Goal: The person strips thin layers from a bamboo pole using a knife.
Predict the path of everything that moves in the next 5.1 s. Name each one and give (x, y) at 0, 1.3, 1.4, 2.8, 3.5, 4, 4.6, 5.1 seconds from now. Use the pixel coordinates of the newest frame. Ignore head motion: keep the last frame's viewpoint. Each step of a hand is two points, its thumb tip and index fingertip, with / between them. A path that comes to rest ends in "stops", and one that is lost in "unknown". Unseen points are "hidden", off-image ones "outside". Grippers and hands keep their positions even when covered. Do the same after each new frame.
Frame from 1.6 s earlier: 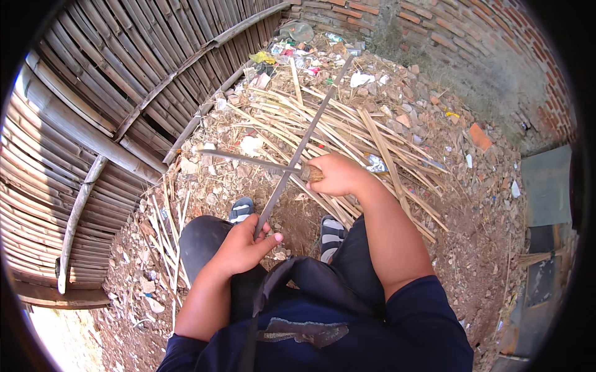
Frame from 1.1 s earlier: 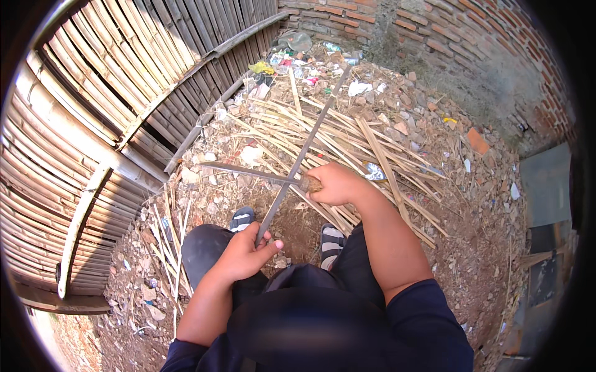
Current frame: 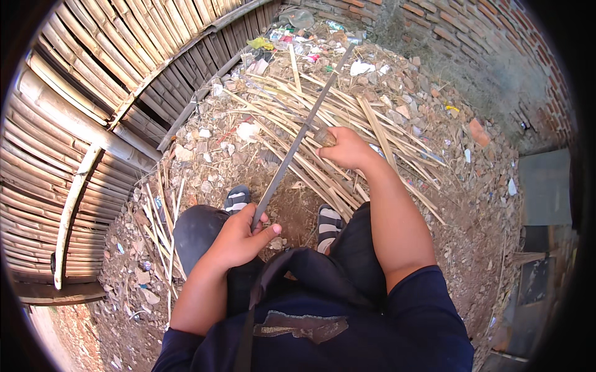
machete with wooden handle: (291, 116) (282, 116) (276, 124) (261, 146) (259, 151) stops
right hand: (316, 158)/(318, 146) (322, 157)/(326, 144) (318, 161)/(321, 148) (308, 175)/(313, 166) (307, 177)/(311, 165) stops

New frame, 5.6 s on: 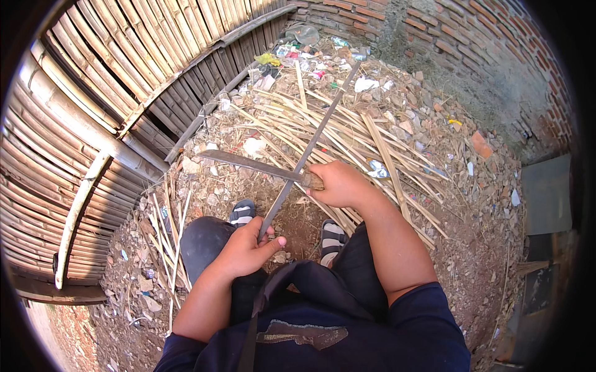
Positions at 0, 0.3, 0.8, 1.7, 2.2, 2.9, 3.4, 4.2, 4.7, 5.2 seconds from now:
machete with wooden handle: (265, 167) (265, 168) (265, 168) (266, 169) (265, 169) (266, 169) (266, 171) (283, 144) (280, 148) (278, 157)

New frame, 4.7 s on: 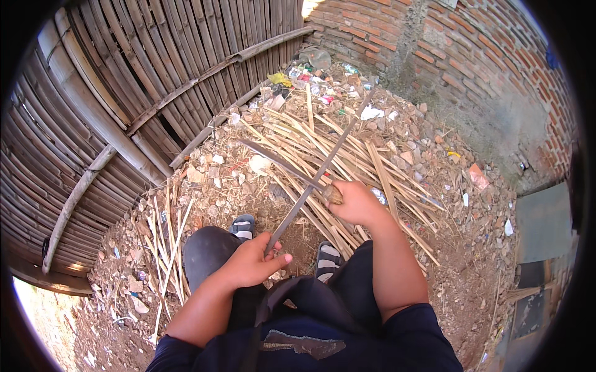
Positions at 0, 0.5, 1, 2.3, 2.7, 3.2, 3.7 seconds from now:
machete with wooden handle: (291, 169) (287, 177) (270, 200) stops
right hand: (328, 206)/(332, 196) (324, 213)/(328, 200) (316, 224)/(319, 213) stops

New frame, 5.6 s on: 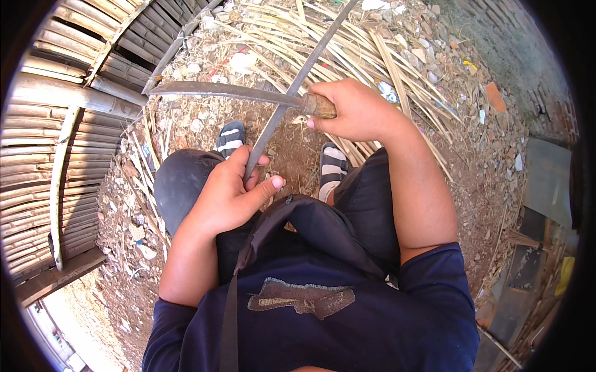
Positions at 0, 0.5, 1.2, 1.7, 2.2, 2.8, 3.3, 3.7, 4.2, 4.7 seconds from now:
machete with wooden handle: (246, 93) (247, 91) (246, 91) (246, 90) (248, 91) (260, 70) (261, 65) (297, 28) (256, 61) (261, 71)
long thin bamboo strip: (298, 81) (294, 86) (293, 88) (292, 90) (291, 93) (302, 77) (313, 70) (315, 71) (317, 60) (307, 57)
right hand: (314, 126)/(315, 104) (313, 125)/(313, 100) (314, 124)/(314, 100) (313, 125)/(314, 102) (313, 125)/(317, 103) (319, 116)/(321, 98) (323, 103)/(317, 87) (332, 77)/(334, 61) (326, 102)/(330, 82) (327, 98)/(339, 81)

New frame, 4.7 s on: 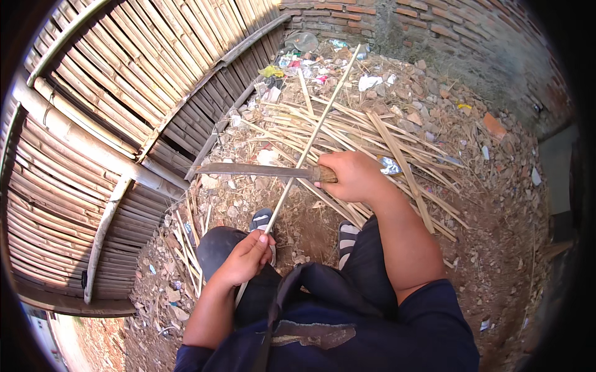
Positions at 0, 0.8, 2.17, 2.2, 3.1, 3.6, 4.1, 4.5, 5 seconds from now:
machete with wooden handle: (272, 171) (265, 194) (258, 206) (257, 209) (282, 139) (270, 162) (265, 192) (263, 194) (256, 197)
long thin bamboo strip: (303, 156) (300, 159) (294, 167) (293, 167) (297, 172) (291, 173) (292, 173) (291, 170) (289, 177)
left hand: (263, 234)/(274, 246) (271, 226)/(279, 239) (288, 240)/(279, 244) (288, 240)/(279, 245) (289, 250)/(277, 246) (288, 244)/(277, 243) stops
right hand: (319, 185)/(327, 170) (315, 201)/(314, 189) (312, 205)/(305, 194) (312, 206)/(305, 195) (317, 173)/(317, 169) (319, 183)/(320, 175) (310, 203)/(315, 189) (315, 201)/(314, 189) (311, 199)/(308, 192)

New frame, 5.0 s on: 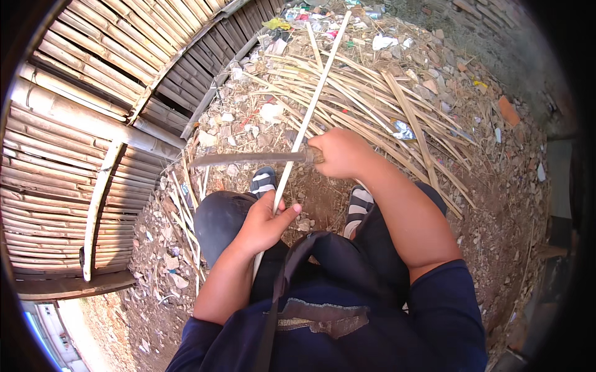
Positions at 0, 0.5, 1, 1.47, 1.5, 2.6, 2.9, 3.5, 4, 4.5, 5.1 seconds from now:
machete with wooden handle: (261, 157) (285, 101) (255, 152) (263, 143) (261, 144) (253, 154) (253, 154) (260, 133) (261, 124) (283, 82) (270, 98)
long thin bamboo strip: (301, 135) (305, 135) (296, 141) (299, 140) (295, 139) (290, 132) (292, 128) (292, 128) (290, 129) (303, 127) (304, 123)
left hand: (296, 209)/(285, 211) (299, 211)/(284, 212) (294, 212)/(280, 210) (299, 209)/(283, 208) (296, 208)/(282, 208) (292, 207)/(277, 210) (293, 205)/(279, 208) (292, 201)/(279, 204) (290, 203)/(280, 205) (273, 207)/(278, 216) (292, 184)/(287, 196)
right hand: (325, 161)/(320, 153) (328, 140)/(329, 131) (319, 159)/(316, 149) (324, 161)/(319, 152) (320, 163)/(317, 153) (318, 164)/(315, 155) (320, 161)/(317, 152) (319, 154)/(317, 145) (323, 143)/(323, 133) (317, 136)/(320, 123) (323, 142)/(323, 121)

